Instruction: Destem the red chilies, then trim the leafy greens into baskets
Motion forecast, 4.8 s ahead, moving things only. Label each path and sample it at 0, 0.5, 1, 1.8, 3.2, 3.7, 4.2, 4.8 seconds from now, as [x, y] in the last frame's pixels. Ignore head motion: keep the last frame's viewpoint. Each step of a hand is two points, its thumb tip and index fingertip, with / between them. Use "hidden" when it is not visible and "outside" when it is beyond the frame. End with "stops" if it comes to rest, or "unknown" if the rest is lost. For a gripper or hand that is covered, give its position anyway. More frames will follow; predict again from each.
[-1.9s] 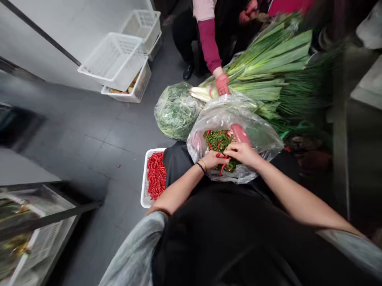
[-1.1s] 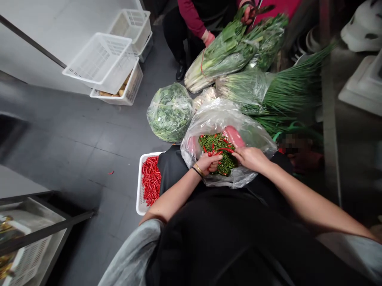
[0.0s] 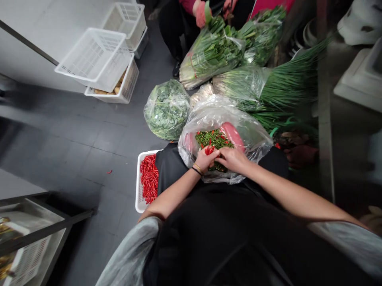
left hand: [220, 150]/[214, 152] [214, 150]/[215, 153] [217, 153]/[216, 157] [228, 155]/[216, 155] unknown
right hand: [218, 156]/[220, 155] [227, 144]/[230, 144] [224, 145]/[227, 143] [229, 144]/[231, 142] unknown

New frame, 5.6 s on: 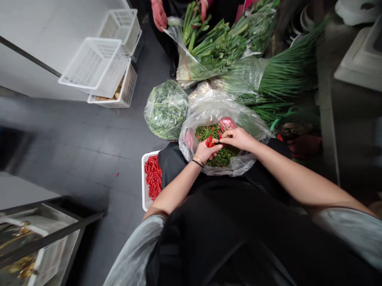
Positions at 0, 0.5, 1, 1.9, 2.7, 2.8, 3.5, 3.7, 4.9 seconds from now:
handful of red chilies: [210, 143] [209, 148] [210, 152] [215, 153] [202, 149] [200, 148] [199, 148] [209, 145] [205, 147]
left hand: [223, 146]/[218, 144] [219, 144]/[217, 150] [221, 150]/[219, 152] [224, 159]/[218, 155] [212, 148]/[208, 149] [210, 147]/[205, 149] [210, 147]/[205, 148] [223, 147]/[219, 146] [217, 148]/[214, 143]
right hand: [220, 140]/[223, 141] [218, 158]/[224, 163] [220, 144]/[227, 143] [226, 159]/[230, 161] [226, 136]/[223, 131] [216, 138]/[212, 136] [225, 140]/[227, 141] [222, 138]/[225, 140] [225, 144]/[228, 142]

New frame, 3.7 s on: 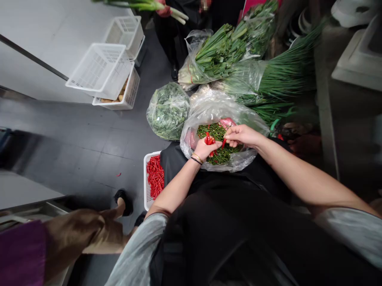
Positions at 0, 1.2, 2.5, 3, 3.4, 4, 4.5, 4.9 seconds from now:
right hand: [223, 136]/[226, 138] [226, 143]/[228, 141] [213, 146]/[217, 144] [214, 143]/[213, 142] [229, 170]/[237, 170] [229, 149]/[223, 143] [226, 164]/[215, 160] [231, 142]/[225, 136]

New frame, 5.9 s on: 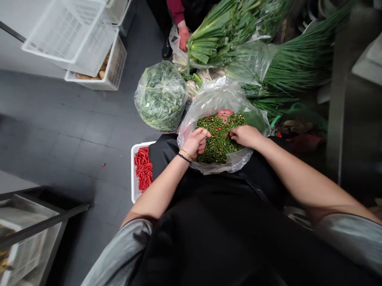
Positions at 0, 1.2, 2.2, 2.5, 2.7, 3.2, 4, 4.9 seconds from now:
handful of red chilies: hidden [193, 144] [205, 133] [208, 137] [198, 138] [200, 141] hidden [214, 142]
left hand: [210, 130]/[210, 137] [199, 131]/[202, 132] [219, 135]/[212, 138] [216, 135]/[206, 138] [202, 130]/[203, 136] [209, 140]/[207, 143] [209, 165]/[213, 169] [227, 140]/[220, 147]
right hand: [232, 139]/[231, 138] [238, 140]/[236, 138] [213, 129]/[221, 136] [218, 124]/[217, 123] [217, 156]/[211, 138] [229, 129]/[228, 120] [222, 167]/[218, 166] [215, 134]/[215, 138]

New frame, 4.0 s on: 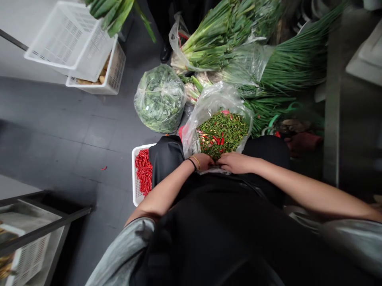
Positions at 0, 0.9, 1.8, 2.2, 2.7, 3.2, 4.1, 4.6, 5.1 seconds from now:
handful of red chilies: hidden [213, 143] [193, 146] [200, 141] [210, 150] [190, 145] [194, 144] [194, 145] [195, 141]
left hand: [209, 165]/[213, 169] [226, 141]/[219, 148] [197, 140]/[205, 141] [214, 137]/[210, 140] [226, 156]/[216, 154] [199, 140]/[198, 146] [204, 141]/[202, 142] [203, 138]/[203, 139] [208, 138]/[204, 142]
right hand: [222, 167]/[217, 166] [214, 135]/[214, 139] [216, 137]/[219, 137] [213, 142]/[217, 144] [218, 145]/[224, 153] [216, 136]/[221, 142] [213, 141]/[216, 136] [224, 129]/[221, 127] [233, 130]/[231, 128]

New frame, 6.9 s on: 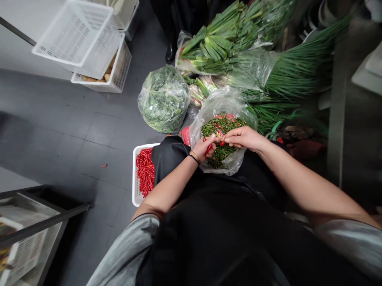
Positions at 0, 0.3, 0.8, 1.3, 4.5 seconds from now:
clear plastic bag of chilies and green stems: [223, 131] [223, 131] [223, 131] [223, 131] [232, 130]
left hand: [217, 135]/[221, 143] [217, 142]/[218, 149] [220, 146]/[216, 150] [218, 140]/[213, 142] [196, 124]/[197, 108]
right hand: [224, 141]/[221, 141] [220, 128]/[222, 126] [231, 133]/[230, 134] [219, 147]/[219, 145] unknown

